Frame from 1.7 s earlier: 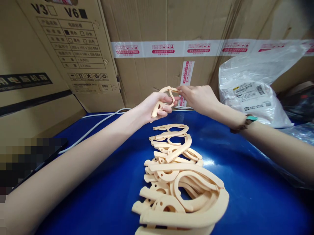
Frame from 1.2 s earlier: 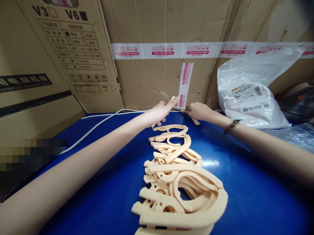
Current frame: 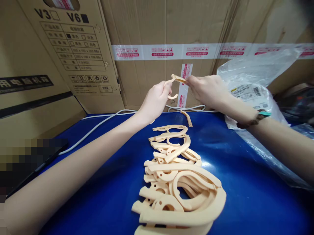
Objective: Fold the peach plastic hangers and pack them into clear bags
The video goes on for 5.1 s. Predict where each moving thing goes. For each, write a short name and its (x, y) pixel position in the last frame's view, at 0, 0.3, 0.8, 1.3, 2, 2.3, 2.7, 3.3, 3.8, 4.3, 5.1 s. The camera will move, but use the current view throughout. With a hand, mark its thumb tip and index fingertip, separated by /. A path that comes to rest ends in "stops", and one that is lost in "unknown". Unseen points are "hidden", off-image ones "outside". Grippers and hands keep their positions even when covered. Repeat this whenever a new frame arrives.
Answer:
peach plastic hanger: (181, 80) (207, 103) (185, 85) (177, 93) (189, 94) (190, 107) (193, 117) (190, 118) (193, 118) stops
peach plastic hanger: (173, 127) (173, 127) (173, 127) (173, 127) (173, 127) (173, 127) (173, 127) (173, 127) (180, 119) (185, 119) (196, 115)
peach plastic hanger hook: hidden (171, 109) (169, 117) stops
left hand: (170, 82)/(171, 95) (171, 108)/(170, 112) (176, 94)/(177, 104) (174, 89)/(177, 97) (158, 111)/(157, 113) (163, 119)/(161, 116) (163, 118)/(159, 117) (159, 134)/(158, 130) (165, 105)/(165, 105) (164, 89)/(166, 91) (169, 90)/(171, 91)
right hand: (187, 84)/(186, 87) (188, 85)/(180, 91) (196, 75)/(196, 67) (182, 95)/(181, 95) (188, 97)/(188, 95) (192, 107)/(190, 106) (196, 117)/(191, 117) (186, 114)/(184, 115) (173, 116)/(172, 111) (174, 101)/(174, 100) (176, 92)/(177, 93)

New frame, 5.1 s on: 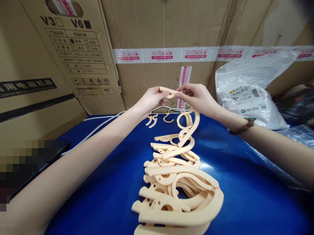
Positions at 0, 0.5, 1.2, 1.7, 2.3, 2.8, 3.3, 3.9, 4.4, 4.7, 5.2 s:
peach plastic hanger: (195, 116) (199, 120) (212, 107) (177, 89) (172, 93) (170, 97) (177, 122) (174, 106) (173, 101) (168, 109) (176, 95)
peach plastic hanger arm: hidden hidden hidden hidden hidden hidden (200, 117) (193, 120) stops
left hand: (168, 92)/(171, 93) (172, 86)/(173, 98) (157, 112)/(155, 114) (172, 96)/(175, 102) (179, 101)/(181, 92) (177, 110)/(179, 105) (169, 128)/(173, 124) (174, 113)/(174, 111) (182, 97)/(174, 111) (176, 85)/(174, 109) (174, 92)/(171, 104)
right hand: (175, 94)/(176, 95) (181, 93)/(180, 93) (188, 90)/(181, 95) (195, 80)/(193, 73) (180, 93)/(182, 92) (180, 99)/(179, 101) (191, 111)/(195, 112) (183, 118)/(189, 111) (174, 103)/(179, 113) (172, 94)/(171, 110) (177, 95)/(179, 100)

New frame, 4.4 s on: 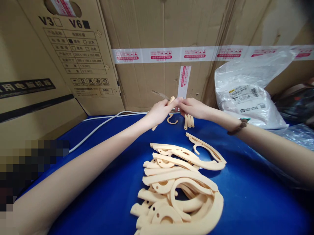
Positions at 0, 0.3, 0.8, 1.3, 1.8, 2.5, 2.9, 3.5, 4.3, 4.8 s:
peach plastic hanger: (172, 101) (167, 109) (175, 95) (176, 97) (174, 101) (185, 114) (191, 102) (174, 97) (170, 104) (183, 99)
left hand: (181, 97)/(173, 111) (175, 85)/(173, 109) (173, 92)/(171, 104) (172, 98)/(171, 108) (172, 101)/(172, 110) (170, 105)/(171, 111) (167, 115)/(166, 120) (171, 102)/(173, 104) (169, 100)/(170, 109) (163, 109)/(159, 118)
right hand: (173, 103)/(178, 113) (171, 94)/(170, 110) (176, 95)/(179, 100) (177, 102)/(176, 98) (181, 107)/(178, 104) (178, 112)/(177, 116) (182, 94)/(179, 100) (185, 90)/(186, 88) (178, 106)/(178, 109) (189, 99)/(185, 100)

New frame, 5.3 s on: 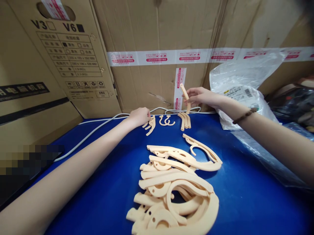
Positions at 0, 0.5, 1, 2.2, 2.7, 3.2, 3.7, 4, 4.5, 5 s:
peach plastic hanger: (186, 97) (190, 110) (190, 117) hidden hidden hidden hidden hidden hidden hidden
peach plastic hanger: (206, 153) (206, 153) (206, 153) (206, 148) (199, 128) (192, 122) (204, 127) (209, 108) (181, 95) (167, 101)
peach plastic hanger tip: hidden hidden hidden hidden hidden hidden hidden (152, 115) (149, 128) (149, 128)
left hand: (151, 118)/(149, 119) (156, 126)/(151, 118) (176, 126)/(175, 121) (184, 138)/(183, 140) (171, 104)/(174, 107) (170, 104)/(171, 107) (167, 103)/(166, 110) (154, 103)/(154, 110) (160, 93)/(167, 110) (170, 106)/(173, 102)
right hand: (186, 101)/(181, 99) (193, 112)/(190, 110) (194, 117)/(189, 117) (191, 116)/(188, 117) (176, 113)/(174, 115) (170, 111)/(172, 109) (177, 105)/(176, 106) (182, 94)/(178, 100) (195, 77)/(195, 76) (178, 98)/(178, 95)

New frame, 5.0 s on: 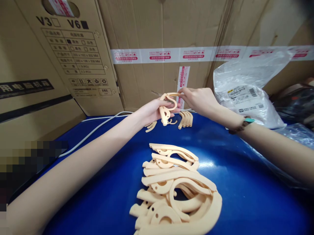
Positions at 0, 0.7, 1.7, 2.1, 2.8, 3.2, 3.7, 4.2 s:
peach plastic hanger: (169, 99) (177, 119) (183, 126) (169, 112) (178, 102) (205, 121) (186, 106) (170, 103)
peach plastic hanger arm: hidden (206, 111) (193, 119) (192, 121) stops
left hand: (173, 105)/(176, 101) (176, 124)/(177, 121) (185, 128)/(186, 128) (175, 96)/(174, 107) (173, 99)/(166, 108) (173, 100)/(172, 110) (172, 102)/(172, 115) (168, 98)/(170, 105)
right hand: (181, 96)/(181, 94) (195, 111)/(199, 113) (191, 123)/(191, 122) (177, 114)/(175, 115) (176, 101)/(175, 103) (180, 102)/(181, 107) (195, 84)/(194, 83) (181, 101)/(182, 103)

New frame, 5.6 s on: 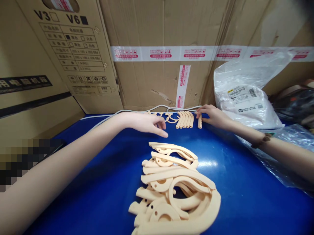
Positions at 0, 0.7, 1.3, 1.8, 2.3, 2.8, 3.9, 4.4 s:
peach plastic hanger: (200, 120) (193, 122) hidden hidden hidden hidden hidden hidden
peach plastic hanger: (204, 220) (204, 220) (200, 169) (194, 124) (192, 127) (198, 122) (173, 96) (169, 105)
left hand: (167, 136)/(164, 132) (157, 153)/(158, 147) (167, 115)/(163, 125) (168, 104)/(168, 105) (165, 99)/(166, 106) (167, 104)/(165, 112) (171, 103)/(172, 111) (180, 115)/(180, 107)
right hand: (199, 118)/(197, 119) (189, 122)/(188, 123) (164, 142)/(163, 137) (172, 97)/(174, 97) (174, 100)/(174, 98) (173, 108)/(176, 116) (190, 84)/(196, 78) (176, 100)/(176, 99)

